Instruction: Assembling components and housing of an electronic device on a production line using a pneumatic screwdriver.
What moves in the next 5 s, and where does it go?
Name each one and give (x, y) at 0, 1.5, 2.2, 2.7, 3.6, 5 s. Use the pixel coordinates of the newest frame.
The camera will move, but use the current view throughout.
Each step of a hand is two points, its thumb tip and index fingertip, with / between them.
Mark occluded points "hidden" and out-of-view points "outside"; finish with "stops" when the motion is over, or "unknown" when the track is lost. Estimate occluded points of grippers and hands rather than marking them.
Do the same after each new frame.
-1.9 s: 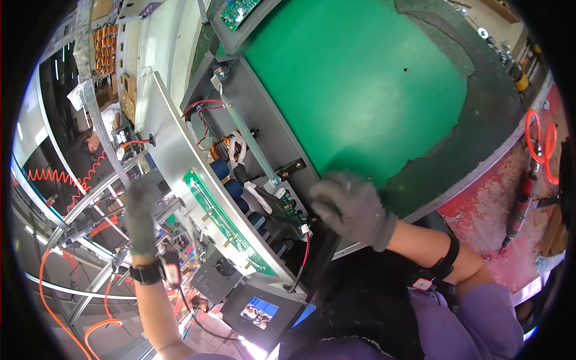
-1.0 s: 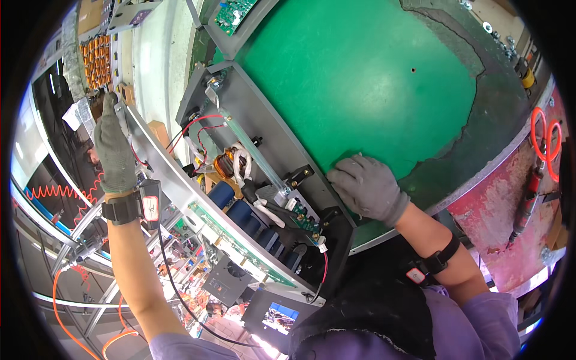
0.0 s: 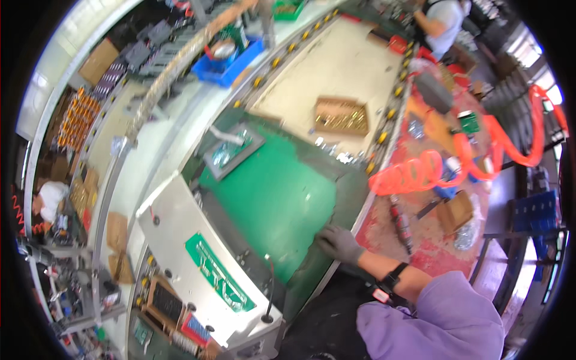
metal chassis with silver plate and green circuit board: (216, 261) (293, 139) (335, 78) stops
worn pallet with bright green mat: (270, 207) (331, 114) (336, 92) stops
left hand: (257, 304)/(256, 298) (288, 271)/(286, 265) (248, 308)/(248, 305) (255, 293)/(254, 289) (254, 296)/(252, 292) (226, 355)/(223, 357)
right hand: (321, 243)/(320, 238) (301, 236)/(300, 210) (326, 153)/(330, 152) (348, 88)/(351, 81) (272, 240)/(273, 229) (309, 251)/(307, 246)

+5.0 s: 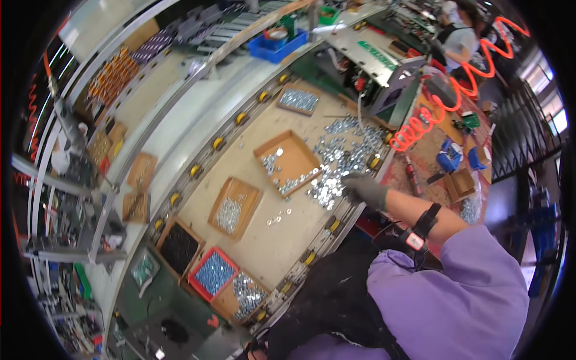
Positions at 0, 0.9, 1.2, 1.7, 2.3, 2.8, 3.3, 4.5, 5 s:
red and black wire with white connector: hidden hidden hidden hidden (167, 316) (140, 314) (188, 334) (175, 320) outside
left hand: (230, 317)/(226, 321) (289, 324)/(283, 322) (279, 334)/(275, 333) outside (178, 322)/(176, 318) (142, 322)/(140, 322) (177, 327)/(179, 319) (189, 340)/(193, 337) outside
right hand: (344, 182)/(341, 183) (295, 177)/(292, 179) (307, 159)/(304, 159) unknown

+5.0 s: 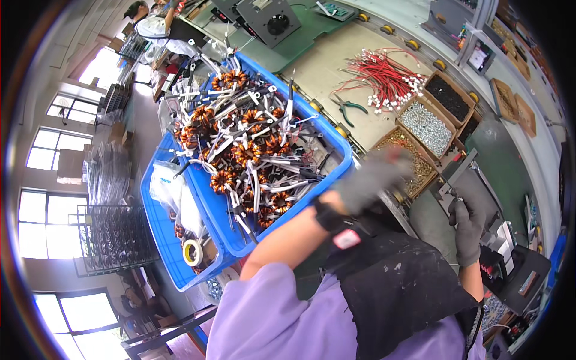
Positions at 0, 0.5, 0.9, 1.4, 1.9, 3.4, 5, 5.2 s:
red and black wire with white connector: (396, 157) (307, 166) (461, 155) (456, 173) (487, 171) (476, 167) stops
copper toroidal coil with white leads: (246, 155) (246, 153) (251, 149) (187, 33) (444, 60) (472, 140) (425, 170) (426, 169)
left hand: (396, 165)/(396, 158) (253, 162)/(240, 156) (255, 148)/(251, 154) (225, 40)/(221, 13) (388, 43)/(401, 28) (480, 151)/(494, 129) (446, 198)/(472, 163) (444, 198)/(471, 161)
right hand: (458, 205)/(454, 193) (480, 176)/(475, 164) (490, 165)/(483, 151) (480, 168)/(474, 156) (525, 157)/(519, 144) (448, 207)/(454, 204) (427, 220)/(423, 224) (428, 224)/(425, 223)

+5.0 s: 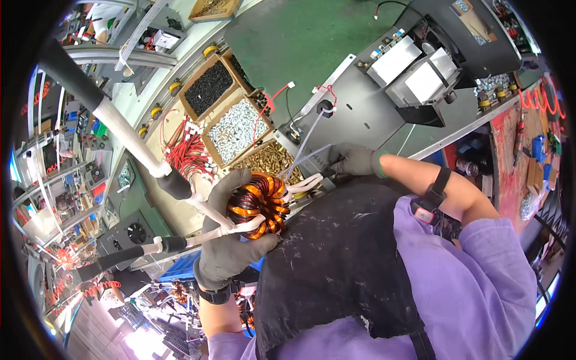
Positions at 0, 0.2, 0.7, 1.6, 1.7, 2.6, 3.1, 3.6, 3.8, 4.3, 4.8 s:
copper toroidal coil with white leads: (258, 205) (256, 207) (260, 206) (280, 187) (281, 187) (270, 153) (392, 102) (364, 112) (367, 111) (375, 131) (376, 128)
right hand: (334, 168)/(339, 171) (338, 171)/(337, 170) (334, 168)/(337, 171) (330, 161)/(329, 160) (331, 161)/(330, 161) (356, 147)/(349, 136) (363, 132)/(361, 122) (366, 126)/(377, 123) (405, 142)/(391, 152) (374, 155)/(367, 163) (448, 117)/(451, 103)

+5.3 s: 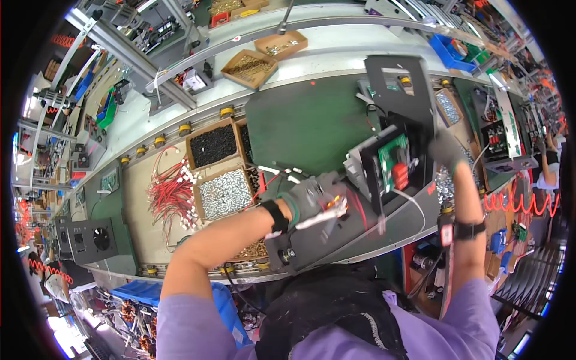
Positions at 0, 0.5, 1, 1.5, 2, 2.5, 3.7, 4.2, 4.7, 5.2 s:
dark metal chassis with heat sinks: (378, 180) (330, 148) (534, 306) stops
copper toroidal coil with white leads: (335, 203) (321, 192) (321, 192) hidden hidden hidden hidden hidden hidden hidden
red and black pneumatic screwdriver: (476, 238) (476, 238) (476, 238) (477, 229) (470, 232) (406, 261) (391, 294) (399, 294) (407, 293) (414, 292)
left hand: (337, 212)/(341, 197) (275, 182)/(276, 172) (227, 196)/(226, 190) (198, 197)/(193, 191) (274, 190)/(270, 186) (373, 210)/(374, 209) (377, 248)/(383, 240) (421, 245)/(422, 248) (413, 251)/(412, 250) (420, 249)/(418, 248)
right hand: (431, 140)/(431, 138) (419, 119)/(418, 106) (442, 239)/(443, 231) (470, 246)/(469, 244) (465, 237)/(464, 232) (389, 268)/(402, 233) (365, 303)/(381, 271) (387, 307)/(407, 272) (385, 301)/(402, 266) (384, 305)/(402, 268)

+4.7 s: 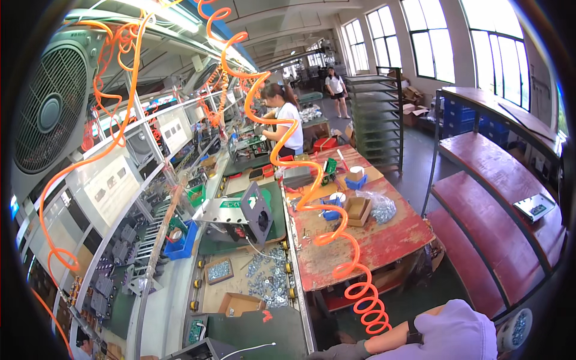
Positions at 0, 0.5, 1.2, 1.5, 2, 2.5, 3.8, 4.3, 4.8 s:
dark metal chassis with heat sinks: (203, 351) (203, 351) (203, 351) (203, 351) (203, 351) (203, 351) hidden hidden outside
red and black pneumatic screwdriver: outside outside outside outside outside (319, 358) (340, 305) (336, 313) (307, 358)
left hand: outside outside outside outside outside (255, 358)/(254, 350) (270, 251)/(265, 240) (285, 320)/(285, 318) outside
right hand: outside outside outside outside outside outside/(317, 353) (338, 330)/(332, 306) (334, 337)/(327, 314) outside/(311, 352)

